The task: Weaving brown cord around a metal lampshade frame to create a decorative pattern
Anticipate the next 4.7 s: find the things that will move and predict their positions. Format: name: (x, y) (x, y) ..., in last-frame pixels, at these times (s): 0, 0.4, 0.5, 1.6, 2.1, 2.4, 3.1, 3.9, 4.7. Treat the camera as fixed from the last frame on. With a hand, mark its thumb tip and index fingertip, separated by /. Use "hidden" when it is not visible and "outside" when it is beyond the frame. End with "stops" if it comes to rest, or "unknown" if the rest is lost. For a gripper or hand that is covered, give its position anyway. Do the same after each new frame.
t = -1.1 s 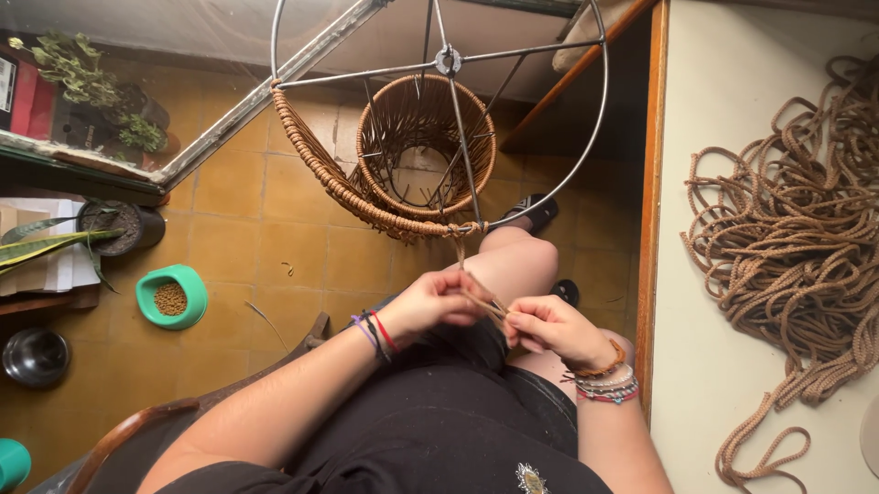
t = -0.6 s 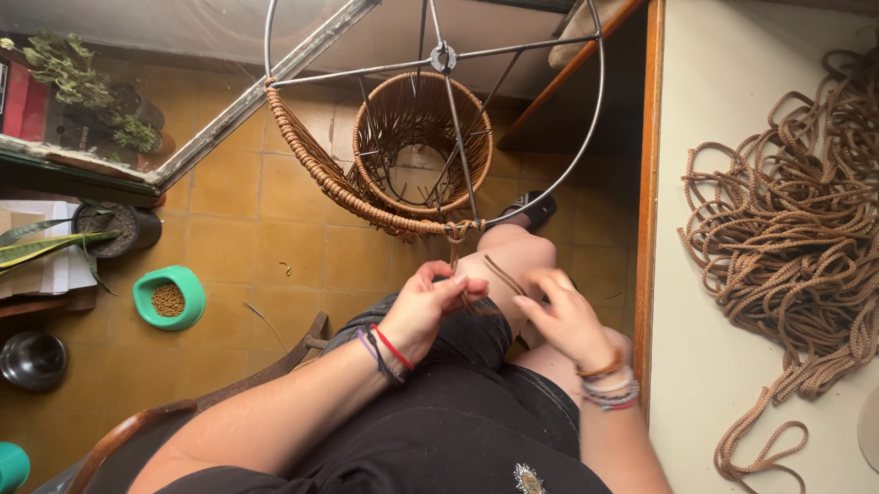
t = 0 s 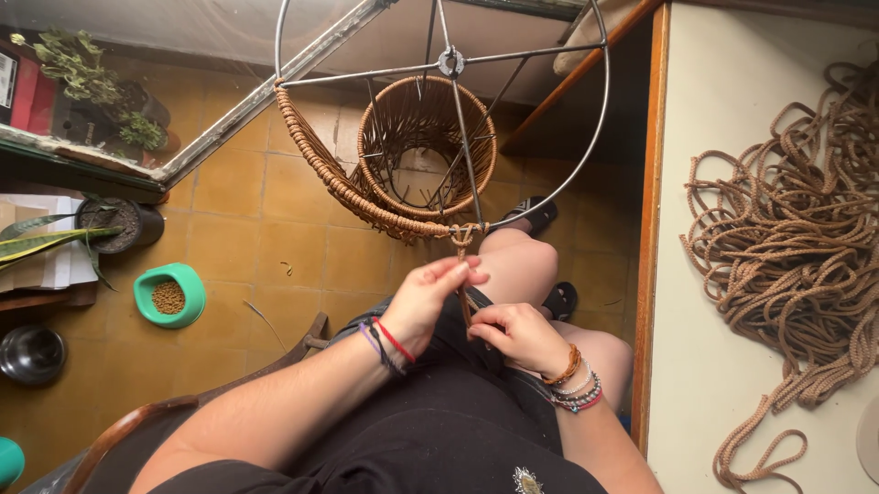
brown cord strand: (464, 291) (459, 247) (460, 244) (429, 234) hidden hidden hidden hidden hidden
brown cord strand: (755, 467) (755, 467) (755, 467) (755, 467) (755, 467) (755, 467) (764, 418) (728, 455) (757, 480)
left hand: (470, 267)/(480, 253) (461, 245)/(472, 241) (461, 242)/(472, 239) (427, 242)/(439, 243) (502, 286)/(503, 289) (707, 443)/(722, 434) (733, 431)/(737, 429) outside outside
right hand: (471, 327)/(469, 333) (496, 253)/(497, 228) (484, 238)/(479, 226) (461, 229)/(440, 218) (526, 290)/(523, 264) (692, 435)/(693, 420) (771, 418)/(777, 427) outside outside

